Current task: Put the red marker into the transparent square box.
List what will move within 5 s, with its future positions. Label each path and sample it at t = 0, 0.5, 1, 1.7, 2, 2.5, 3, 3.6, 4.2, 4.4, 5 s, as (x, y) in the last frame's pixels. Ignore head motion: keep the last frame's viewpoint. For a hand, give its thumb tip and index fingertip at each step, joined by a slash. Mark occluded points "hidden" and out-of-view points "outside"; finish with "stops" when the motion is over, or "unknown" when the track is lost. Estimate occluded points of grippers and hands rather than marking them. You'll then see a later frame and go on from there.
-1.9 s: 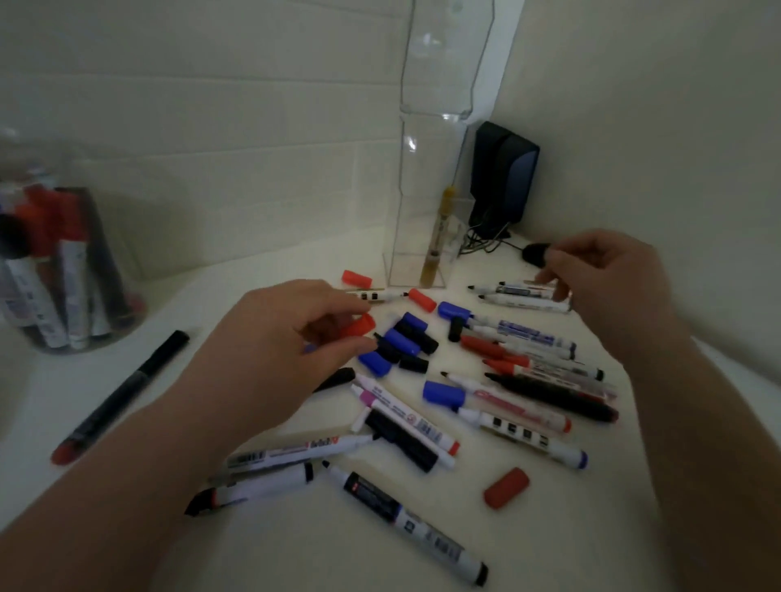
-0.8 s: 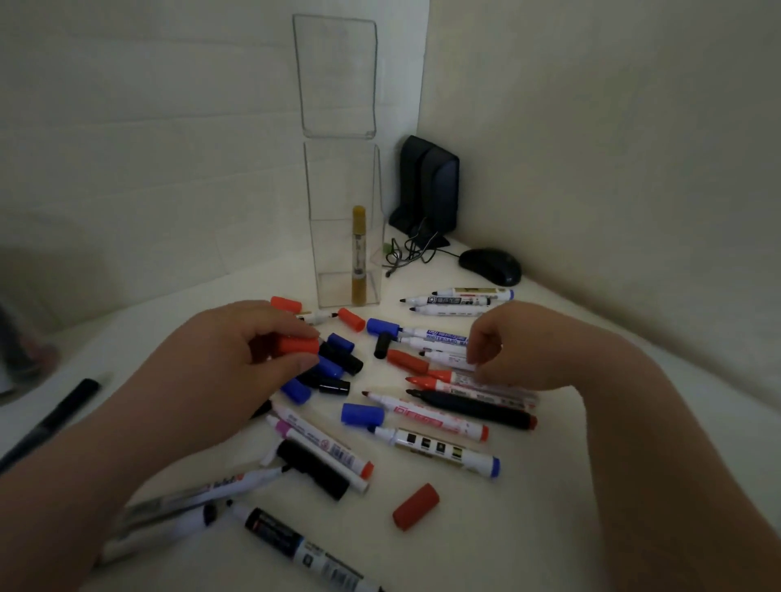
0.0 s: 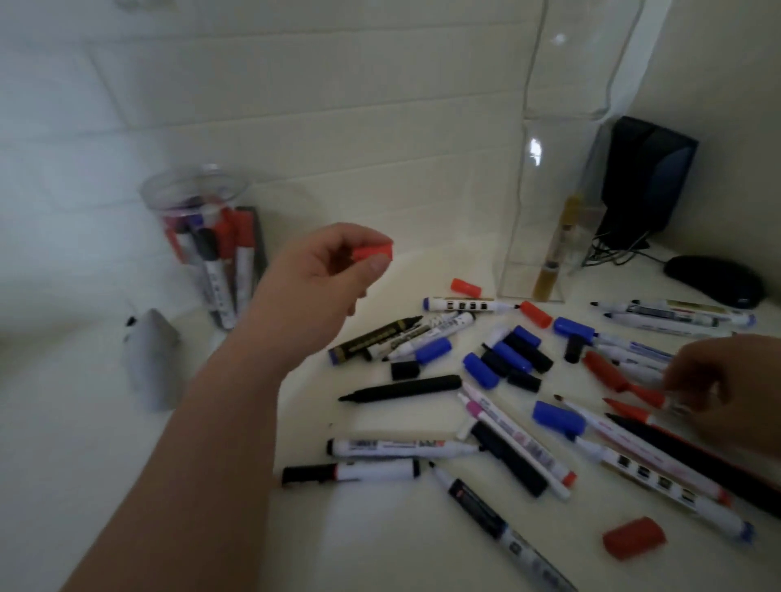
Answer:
red marker cap: (372, 253) (438, 288) (483, 329) (499, 352) (505, 364) (516, 287) (579, 372) (557, 374) (588, 323) (570, 336) (528, 366)
red and white whiteboard marker: (683, 409) (613, 372) (588, 373) (600, 382) (584, 386) (551, 405) (505, 376) (479, 374) (438, 320) (438, 358) (436, 392)
slim white marker with red end: (525, 439) (525, 439) (525, 439) (525, 439) (525, 439) (525, 439) (525, 439) (525, 439) (525, 439) (525, 439) (515, 382)
left hand: (379, 255)/(390, 249) (426, 294)/(433, 279) (489, 338)/(507, 322) (523, 364)/(542, 353) (534, 376)/(540, 361) (530, 312)/(560, 340) (574, 388)/(571, 381) (547, 402)/(526, 372) (472, 331)/(467, 329) (459, 379)/(440, 357) (448, 400)/(444, 376)
right hand: (689, 442)/(667, 402) (594, 388)/(576, 374) (583, 390)/(544, 354) (572, 382)/(534, 331) (584, 394)/(543, 378) (563, 358)/(562, 387) (581, 381)/(572, 370) (566, 380)/(553, 367) (601, 322)/(594, 319) (537, 383)/(508, 367) (513, 387)/(501, 351)

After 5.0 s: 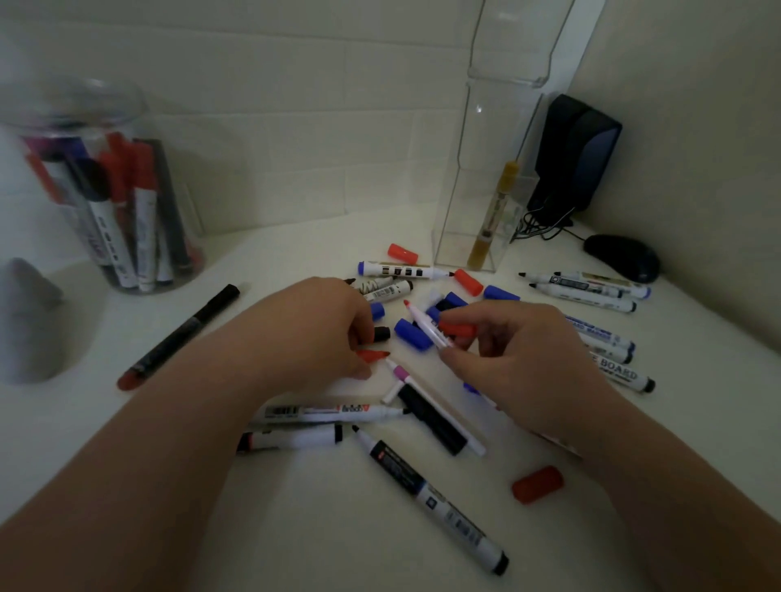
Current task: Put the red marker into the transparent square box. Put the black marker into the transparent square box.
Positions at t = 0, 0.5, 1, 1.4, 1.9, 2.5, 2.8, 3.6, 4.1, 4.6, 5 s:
red marker cap: (458, 330) (472, 307) (518, 288) (499, 330) (493, 317) (492, 269) (522, 231) (461, 169) stops
slim white marker with red end: (444, 344) (451, 325) (463, 309) (443, 334) (432, 324) (428, 342) (450, 284) (460, 224) stops
white marker with gold label and blue end: (570, 432) (570, 432) (570, 432) (570, 432) (570, 432) (570, 432) (570, 432) (570, 432) (570, 432) (576, 444) (562, 393)
left hand: (378, 363)/(376, 340) (448, 296)/(461, 310) (467, 311)/(495, 297) (486, 342)/(498, 325) (479, 323)/(484, 318) (458, 307)/(478, 314) (416, 239)/(406, 280) (385, 246)/(350, 294) (416, 269)/(372, 314) (427, 303)/(410, 316) (442, 323)/(449, 304)
right hand: (442, 349)/(432, 314) (458, 313)/(455, 276) (529, 297)/(512, 280) (506, 342)/(485, 325) (490, 316)/(471, 322) (490, 295)/(468, 305) (506, 248)/(494, 253) (516, 124)/(527, 114) (527, 381)/(536, 379) (508, 424)/(517, 420) (507, 379)/(520, 373)

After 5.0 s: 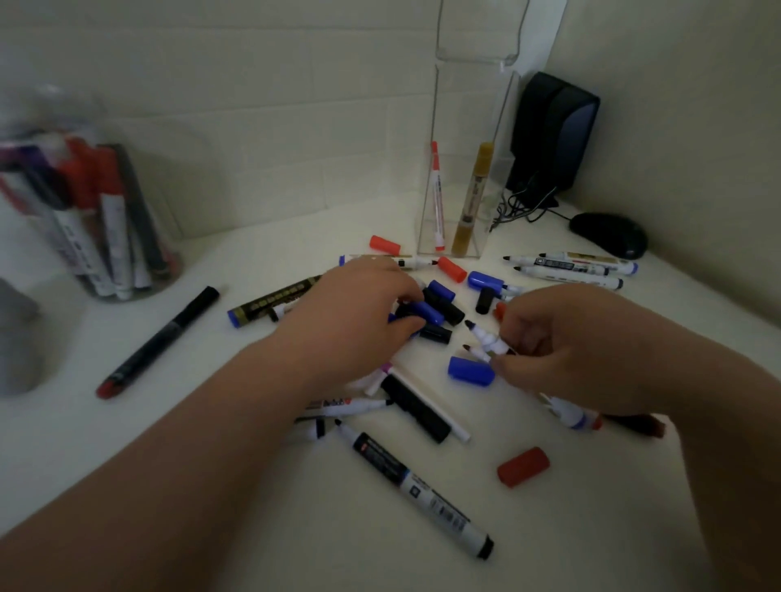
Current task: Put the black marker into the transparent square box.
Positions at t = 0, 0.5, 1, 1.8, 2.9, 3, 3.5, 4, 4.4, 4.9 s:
white marker with gold label and blue end: (527, 372) (508, 316) (503, 268) (509, 267) (501, 316) (485, 306) (529, 287) (481, 288) (497, 263) (481, 246)
short black marker cap: (408, 315) (441, 303) (404, 257) (417, 266) (425, 319) (425, 307) (423, 354) (424, 364) stops
black marker cap: (444, 308) (444, 308) (444, 308) (444, 308) (444, 308) (444, 308) (444, 308) (452, 306) (432, 299) (402, 241)
left hand: (422, 311)/(429, 292) (430, 299)/(451, 285) (394, 246)/(404, 238) (429, 273)/(433, 250) (452, 329)/(457, 313) (452, 323)/(456, 306) (443, 362)/(426, 353) (418, 339)/(420, 326) (443, 321)/(462, 287) (389, 251)/(424, 220)
right hand: (486, 363)/(499, 356) (483, 329)/(488, 327) (488, 298)/(467, 277) (493, 294)/(465, 265) (465, 341)/(439, 330) (474, 337)/(450, 328) (495, 300)/(511, 296) (450, 304)/(467, 291) (450, 298)/(462, 293) (497, 269)/(472, 263)

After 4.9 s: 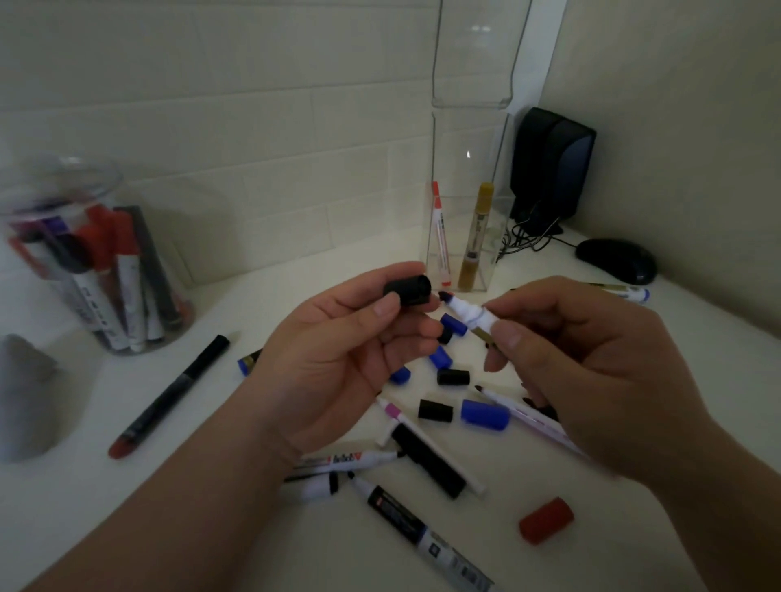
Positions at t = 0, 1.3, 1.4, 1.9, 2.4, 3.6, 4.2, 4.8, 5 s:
white marker with gold label and blue end: (486, 326) (500, 357) (498, 360) (465, 346) (523, 363) (523, 365) (498, 386) (500, 392) (511, 394)
black marker cap: (408, 290) (431, 319) (429, 315) (420, 324) (330, 305) hidden (435, 394) (435, 391) (432, 382)
left hand: (396, 305)/(428, 272) (429, 323)/(428, 307) (435, 322)/(431, 303) (439, 342)/(422, 307) (367, 299)/(327, 277) (430, 423)/(435, 419) (439, 407)/(445, 390) (447, 395)/(450, 366) (450, 388)/(454, 370)
right hand: (504, 324)/(479, 316) (463, 349)/(450, 323) (464, 350)/(450, 318) (460, 348)/(441, 346) (485, 374)/(500, 365) (483, 388)/(490, 382) (496, 381)/(490, 393) (497, 390)/(476, 391) (485, 401)/(466, 391)

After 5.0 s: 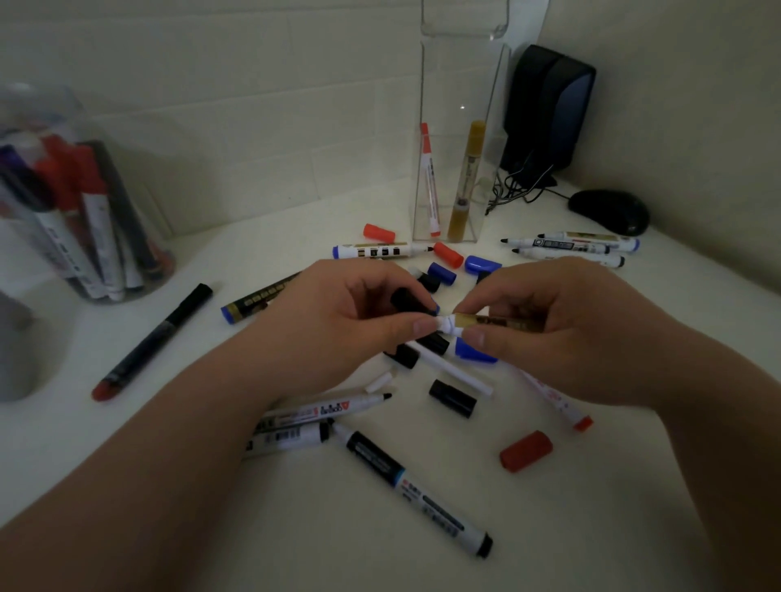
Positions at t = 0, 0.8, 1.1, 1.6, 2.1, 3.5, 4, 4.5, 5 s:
white marker with gold label and blue end: (494, 325) (507, 283) (489, 293) (485, 291) (486, 293) (466, 363) stops
black marker cap: (411, 304) (406, 279) (370, 256) (410, 261) (413, 257) (367, 217) (373, 236) (390, 270) (391, 267)
white marker with black label and blue stripe: (410, 488) (410, 488) (410, 488) (410, 488) (410, 488) (407, 467) (469, 290) (462, 316) (473, 317)
left hand: (433, 323)/(438, 307) (407, 286)/(407, 265) (367, 231)/(380, 237) (403, 250)/(413, 242) (409, 252)/(427, 240) (345, 248)/(336, 222) (350, 207)/(374, 219) (392, 254)/(412, 260) (402, 253)/(422, 263)
right hand: (468, 333)/(450, 327) (490, 294)/(467, 275) (466, 297)/(451, 285) (448, 286)/(437, 275) (445, 276)/(438, 273) (325, 497)/(378, 466) (449, 296)/(427, 286) (450, 318)/(434, 321) (434, 289)/(414, 288)

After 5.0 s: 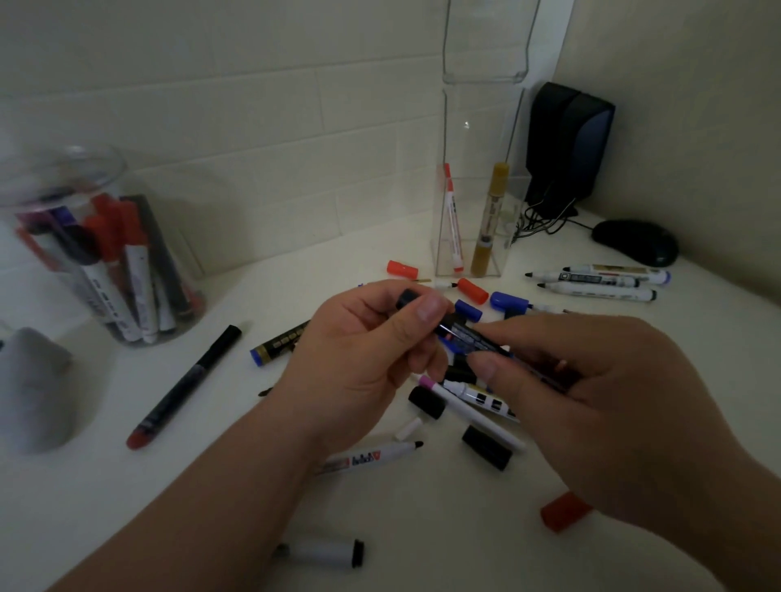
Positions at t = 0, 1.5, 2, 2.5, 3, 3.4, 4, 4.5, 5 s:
black marker cap: (417, 306) (493, 142) (458, 208) stops
white marker with black label and blue stripe: (503, 358) (491, 188) (479, 236) stops
white marker with black patterned band: (317, 552) (317, 552) (402, 466) (465, 404) (512, 356) (514, 358) (512, 360) (518, 376) (507, 384)
long black marker cap with clip: (487, 448) (487, 448) (487, 448) (487, 448) (487, 448) (487, 448) (404, 290) (413, 290) (405, 279)
left hand: (438, 308)/(457, 316) (191, 154)/(195, 267) unknown
right hand: (473, 346)/(451, 343) (490, 80)/(502, 69) unknown

